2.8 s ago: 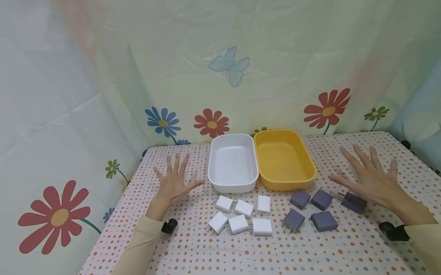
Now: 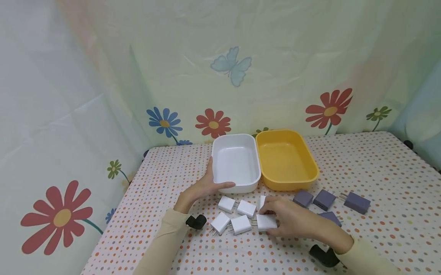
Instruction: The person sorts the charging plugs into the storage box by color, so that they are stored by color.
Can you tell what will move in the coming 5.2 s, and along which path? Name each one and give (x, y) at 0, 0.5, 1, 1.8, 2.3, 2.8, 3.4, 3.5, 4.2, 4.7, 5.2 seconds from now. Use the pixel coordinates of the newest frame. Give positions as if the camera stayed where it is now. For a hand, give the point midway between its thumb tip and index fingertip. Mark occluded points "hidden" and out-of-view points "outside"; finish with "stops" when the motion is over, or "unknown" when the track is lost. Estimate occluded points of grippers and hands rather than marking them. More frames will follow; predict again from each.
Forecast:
white charging plug: (267, 222) (253, 172) (234, 166) (225, 170) stops
right hand: (271, 225) (261, 175) (241, 167) (234, 170) (235, 173) (238, 169) (242, 204) (245, 215) (247, 227) stops

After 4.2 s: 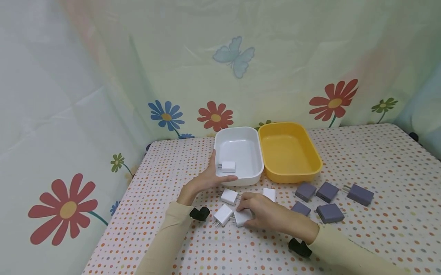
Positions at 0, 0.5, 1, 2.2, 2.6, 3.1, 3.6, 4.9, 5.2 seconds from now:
white charging plug: (243, 218) (242, 217) (244, 217) (252, 158) (246, 158) (244, 166) stops
right hand: (250, 220) (250, 221) (250, 221) (258, 160) (254, 160) (254, 162) (255, 161) (224, 219) (229, 220)

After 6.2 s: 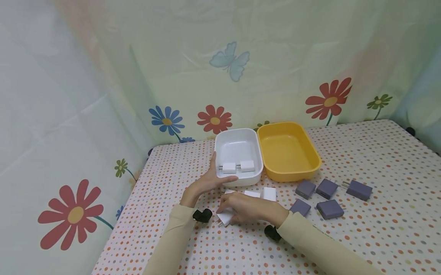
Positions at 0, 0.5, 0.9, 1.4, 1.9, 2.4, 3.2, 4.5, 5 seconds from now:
white charging plug: (225, 217) (231, 219) (246, 200) (246, 160) (235, 146) (231, 144) (230, 154) stops
right hand: (233, 219) (239, 220) (251, 202) (252, 162) (241, 147) (238, 144) (237, 152) (242, 160) (264, 187)

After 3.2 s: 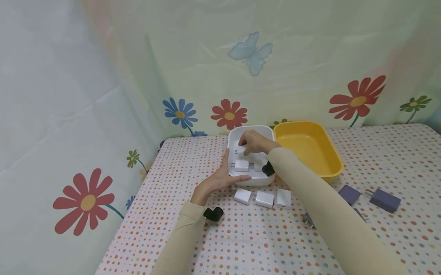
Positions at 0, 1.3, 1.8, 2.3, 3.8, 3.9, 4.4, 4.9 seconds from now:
white charging plug: (265, 199) (265, 199) (265, 199) (265, 200) (270, 203) (271, 197) (264, 151) (256, 132)
right hand: (251, 150) (257, 160) (280, 191) (274, 202) (275, 204) (276, 199) (271, 153) (263, 134)

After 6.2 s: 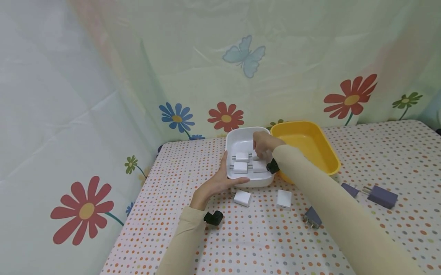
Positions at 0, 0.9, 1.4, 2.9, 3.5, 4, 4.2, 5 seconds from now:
white charging plug: (284, 199) (284, 199) (284, 199) (283, 202) (284, 204) (283, 204) (283, 205) (275, 202)
right hand: (266, 152) (264, 150) (275, 166) (291, 210) (291, 211) (291, 210) (291, 210) (284, 205)

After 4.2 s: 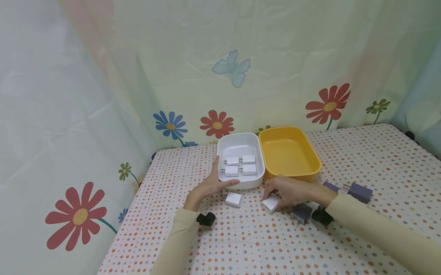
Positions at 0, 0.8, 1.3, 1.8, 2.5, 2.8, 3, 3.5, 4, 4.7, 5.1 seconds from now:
white charging plug: (271, 202) (263, 199) (243, 154) (235, 135) (242, 138) (243, 143) (244, 147) (243, 151) stops
right hand: (278, 207) (271, 202) (250, 157) (243, 135) (250, 140) (252, 144) (252, 146) (251, 149) (251, 144) (243, 157) (242, 191)

